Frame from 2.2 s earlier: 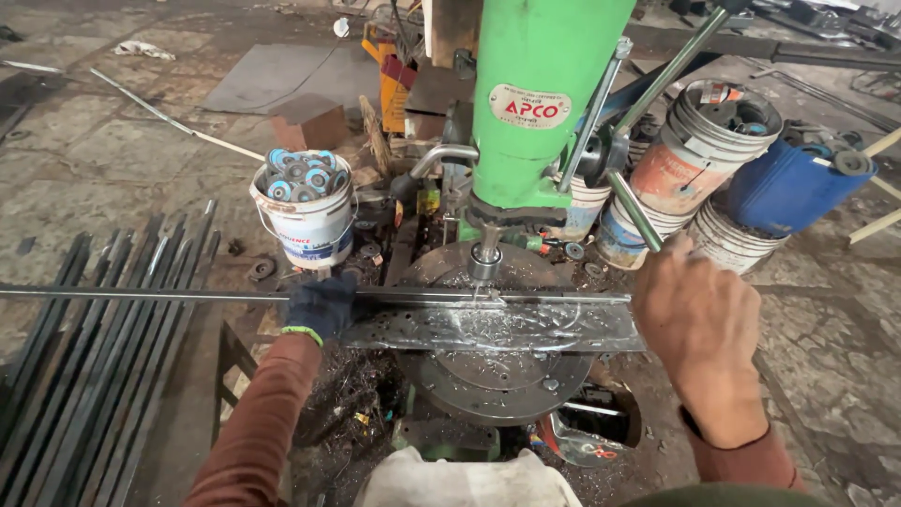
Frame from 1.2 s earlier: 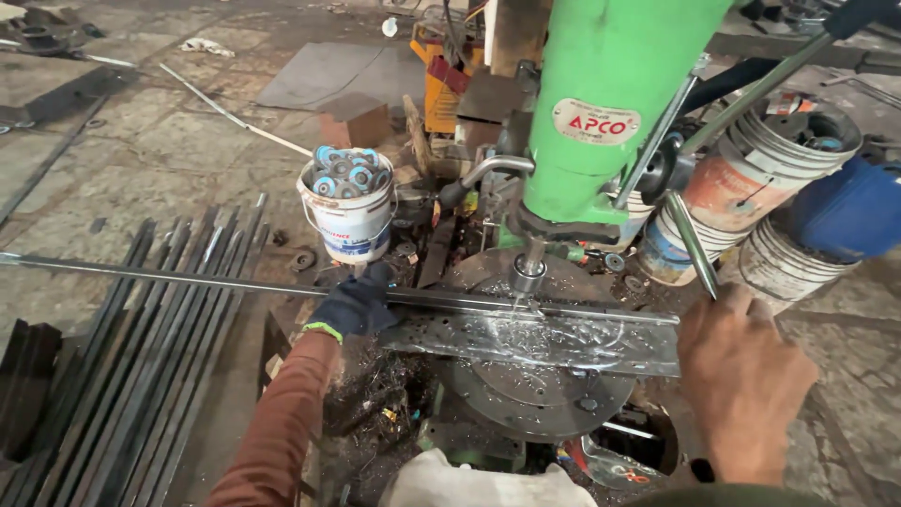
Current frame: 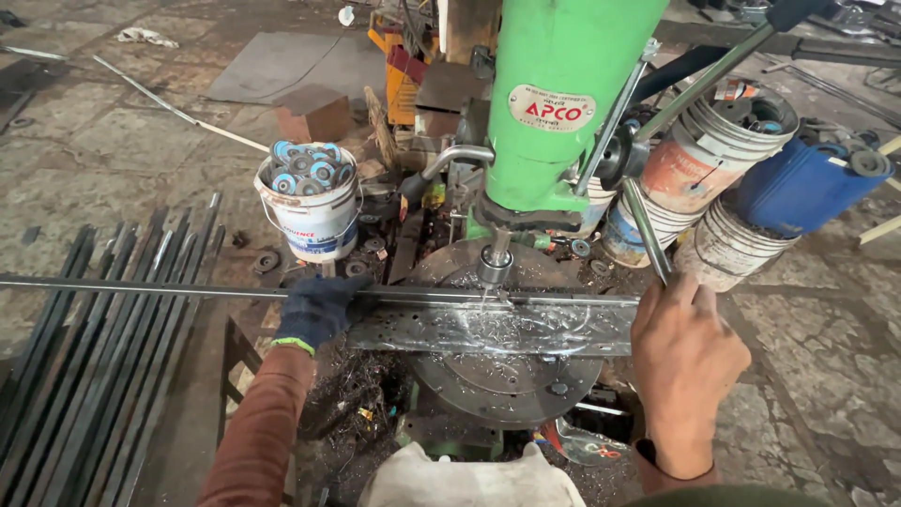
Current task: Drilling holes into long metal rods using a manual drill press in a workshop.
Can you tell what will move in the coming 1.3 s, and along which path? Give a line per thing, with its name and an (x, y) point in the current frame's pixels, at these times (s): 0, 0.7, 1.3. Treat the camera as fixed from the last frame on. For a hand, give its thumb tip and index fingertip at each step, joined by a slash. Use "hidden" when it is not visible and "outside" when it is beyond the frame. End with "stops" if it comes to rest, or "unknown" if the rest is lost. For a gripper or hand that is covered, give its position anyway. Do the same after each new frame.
drill press feed handle with black grips: (641, 218) (643, 217) (616, 212)
right hand: (653, 281)/(679, 294) (651, 285)/(671, 297) (598, 259)/(598, 260)

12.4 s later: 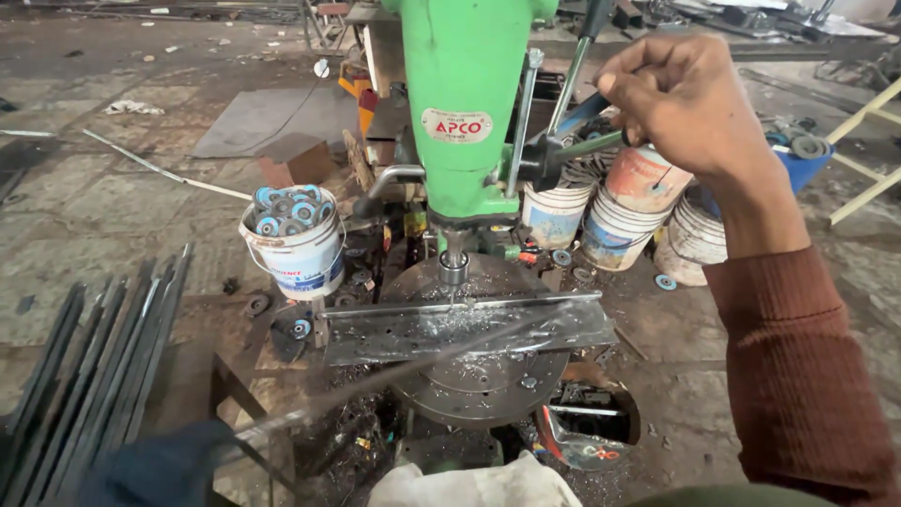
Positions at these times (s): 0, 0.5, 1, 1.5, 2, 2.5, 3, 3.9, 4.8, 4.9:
long square metal rod: hidden hidden (256, 321) (255, 316) (247, 322) (251, 327) (253, 321) (242, 322) stops
drill press feed handle with black grips: (591, 145) (589, 152) (581, 160) (573, 156) (567, 157) (565, 158) (552, 165) (566, 192) (561, 203) (558, 198)
right hand: (605, 81)/(604, 93) (608, 105)/(604, 120) (626, 150)/(620, 153) (613, 146)/(605, 146) (596, 147)/(593, 147) (589, 145)/(584, 146) (571, 203)/(573, 187) (587, 238)/(613, 257) (581, 254)/(598, 252) (579, 249)/(591, 242)

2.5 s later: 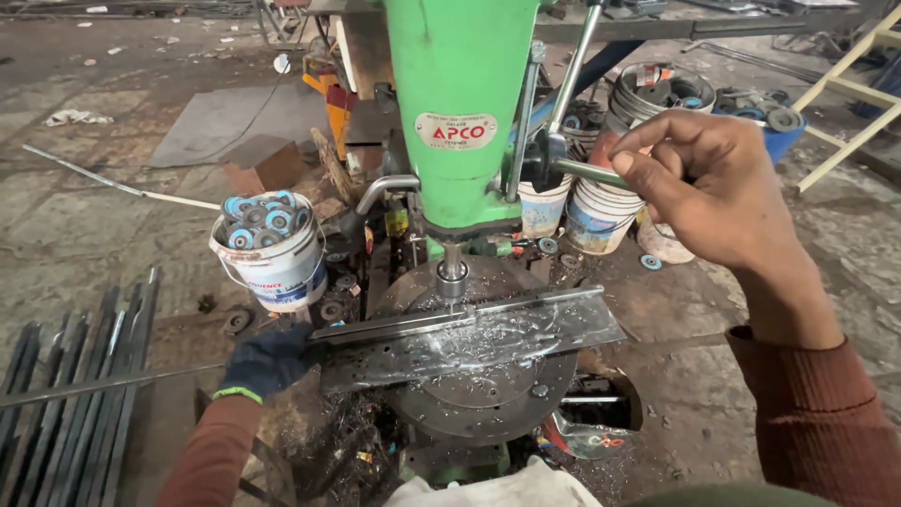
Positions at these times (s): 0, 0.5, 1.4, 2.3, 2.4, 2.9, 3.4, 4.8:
long square metal rod: (232, 362) (234, 358) (222, 359) (215, 361) (216, 360) (209, 359) stops
drill press feed handle with black grips: (594, 173) (582, 184) (582, 205) (577, 216) (576, 213) (573, 216) (568, 218) (552, 221)
right hand: (622, 159)/(616, 159) (606, 227)/(607, 207) (610, 255)/(639, 273) (603, 271)/(621, 268) (603, 268)/(617, 260) (597, 282)/(618, 264) (592, 282)/(615, 264) (543, 258)/(544, 259)

